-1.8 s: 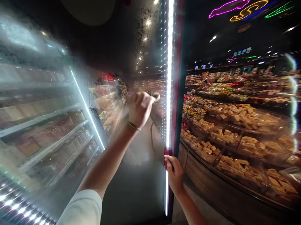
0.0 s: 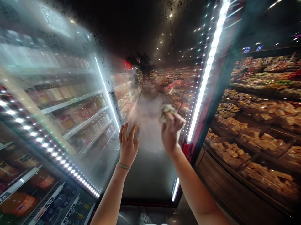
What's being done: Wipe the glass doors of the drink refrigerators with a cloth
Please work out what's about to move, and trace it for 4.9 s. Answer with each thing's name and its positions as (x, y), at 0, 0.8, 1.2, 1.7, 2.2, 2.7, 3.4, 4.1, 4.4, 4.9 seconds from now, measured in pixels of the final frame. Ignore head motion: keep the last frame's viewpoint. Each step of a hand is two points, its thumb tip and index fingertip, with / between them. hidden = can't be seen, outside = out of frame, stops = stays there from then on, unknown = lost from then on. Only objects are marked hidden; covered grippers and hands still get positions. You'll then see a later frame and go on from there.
crumpled whitish cloth: (168, 113) (150, 120) (156, 112) (128, 118) (103, 127) (106, 131) (81, 123) (78, 112) (83, 119) (73, 108)
left hand: (137, 137)/(135, 126) (130, 138)/(130, 127) (122, 136)/(119, 125) (105, 135)/(95, 124) (103, 136)/(95, 125) (89, 136)/(77, 125) (82, 139)/(74, 129) (79, 139)/(70, 129) stops
right hand: (164, 125)/(160, 116) (152, 131)/(147, 123) (151, 123)/(149, 116) (125, 126)/(124, 120) (113, 130)/(107, 124) (109, 131)/(106, 126) (87, 129)/(83, 123) (77, 126)/(74, 118) (79, 125)/(78, 122) (73, 119)/(69, 116)

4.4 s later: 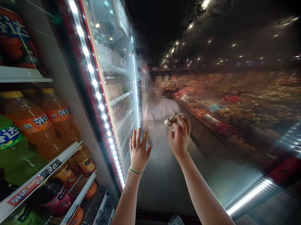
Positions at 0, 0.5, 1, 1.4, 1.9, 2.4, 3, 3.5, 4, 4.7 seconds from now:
crumpled whitish cloth: (173, 119) (165, 106) (171, 119) (201, 115) (205, 124) (229, 131) (286, 120) (293, 120) (264, 135) (274, 142)
left hand: (151, 143)/(147, 131) (151, 143)/(146, 131) (158, 141)/(151, 129) (171, 139)/(167, 125) (196, 140)/(196, 125) (219, 140)/(222, 124) (234, 141)/(236, 125) (245, 143)/(251, 126) (242, 148)/(244, 134) (231, 156)/(238, 144)
right hand: (167, 126)/(165, 123) (163, 120)/(158, 115) (176, 129)/(170, 123) (198, 126)/(194, 120) (215, 131)/(208, 126) (237, 136)/(230, 132) (276, 131)/(270, 125) (289, 132)/(284, 126) (271, 143)/(265, 139) (268, 151)/(262, 147)

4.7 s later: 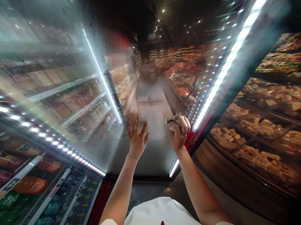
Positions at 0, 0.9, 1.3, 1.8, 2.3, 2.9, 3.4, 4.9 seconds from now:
crumpled whitish cloth: (175, 120) (151, 120) (141, 120) (116, 122) (111, 118) (93, 113) (83, 122) (162, 122)
left hand: (147, 134)/(146, 124) (133, 132)/(130, 121) (121, 130)/(116, 119) (110, 128)/(101, 118) (96, 128)/(84, 118) (87, 128)/(75, 118) (79, 128)/(67, 119) (117, 128)/(105, 119)
right hand: (171, 128)/(165, 125) (154, 129)/(148, 122) (142, 128)/(138, 121) (123, 129)/(114, 121) (114, 125)/(104, 117) (95, 123)/(89, 114) (90, 127)/(82, 121) (151, 131)/(155, 123)

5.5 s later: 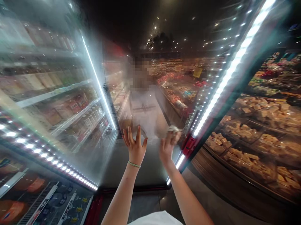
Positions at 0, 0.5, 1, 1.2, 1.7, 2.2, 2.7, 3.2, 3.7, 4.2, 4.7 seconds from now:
crumpled whitish cloth: (174, 131) (165, 130) (145, 130) (160, 126) (142, 122) (104, 119) (77, 126) (62, 132) (71, 137) (98, 136) (115, 136)
left hand: (145, 137)/(139, 127) (148, 137)/(140, 128) (133, 136)/(125, 126) (122, 136)/(112, 126) (102, 136)/(91, 126) (86, 137)/(74, 127) (74, 138)/(58, 129) (58, 140)/(45, 130) (52, 144)/(46, 134) (65, 142)/(57, 132) (88, 142)/(81, 132)
right hand: (162, 140)/(170, 131) (160, 140)/(167, 130) (145, 140)/(149, 130) (148, 136)/(154, 128) (130, 133)/(135, 123) (99, 133)/(98, 122) (80, 137)/(74, 127) (64, 140)/(56, 131) (74, 144)/(67, 136) (100, 143)/(94, 136) (120, 143)/(111, 137)

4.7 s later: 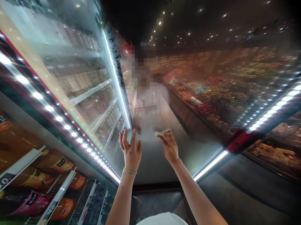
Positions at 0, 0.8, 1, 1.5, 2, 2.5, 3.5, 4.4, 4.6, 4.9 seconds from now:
crumpled whitish cloth: (161, 134) (188, 135) (203, 128) (218, 133) (221, 139) (214, 141) (182, 142) (184, 140) (202, 119) (185, 138)
left hand: (139, 140)/(136, 130) (172, 141)/(173, 130) (176, 141)/(176, 131) (186, 145)/(186, 134) (189, 145)/(193, 134) (189, 144)/(192, 134) (174, 148)/(172, 138) (167, 146)/(162, 137) stops
right hand: (166, 140)/(159, 135) (190, 143)/(188, 135) (201, 139)/(198, 131) (214, 142)/(213, 135) (217, 145)/(221, 137) (213, 148)/(211, 140) (191, 146)/(184, 143) (187, 143)/(183, 141) (196, 130)/(191, 127) (188, 140)/(181, 140)

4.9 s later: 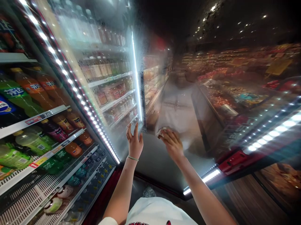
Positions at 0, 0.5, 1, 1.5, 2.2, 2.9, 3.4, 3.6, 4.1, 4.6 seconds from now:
crumpled whitish cloth: (162, 133) (162, 129) (167, 126) (157, 131) (165, 141) (154, 143) (149, 143) (157, 144) (153, 143) (152, 144)
left hand: (141, 134)/(137, 124) (136, 135)/(132, 126) (135, 134)/(133, 126) (143, 137)/(143, 128) (146, 136)/(146, 133) (137, 134)/(139, 133) (137, 135)/(140, 135) (137, 135)/(140, 135) stops
right hand: (165, 136)/(157, 133) (164, 134)/(157, 129) (163, 136)/(160, 128) (162, 140)/(155, 134) (164, 138)/(165, 139) (156, 135)/(155, 139) (154, 136)/(154, 139) (158, 137)/(157, 140) (155, 136)/(155, 141) (155, 136)/(155, 142)

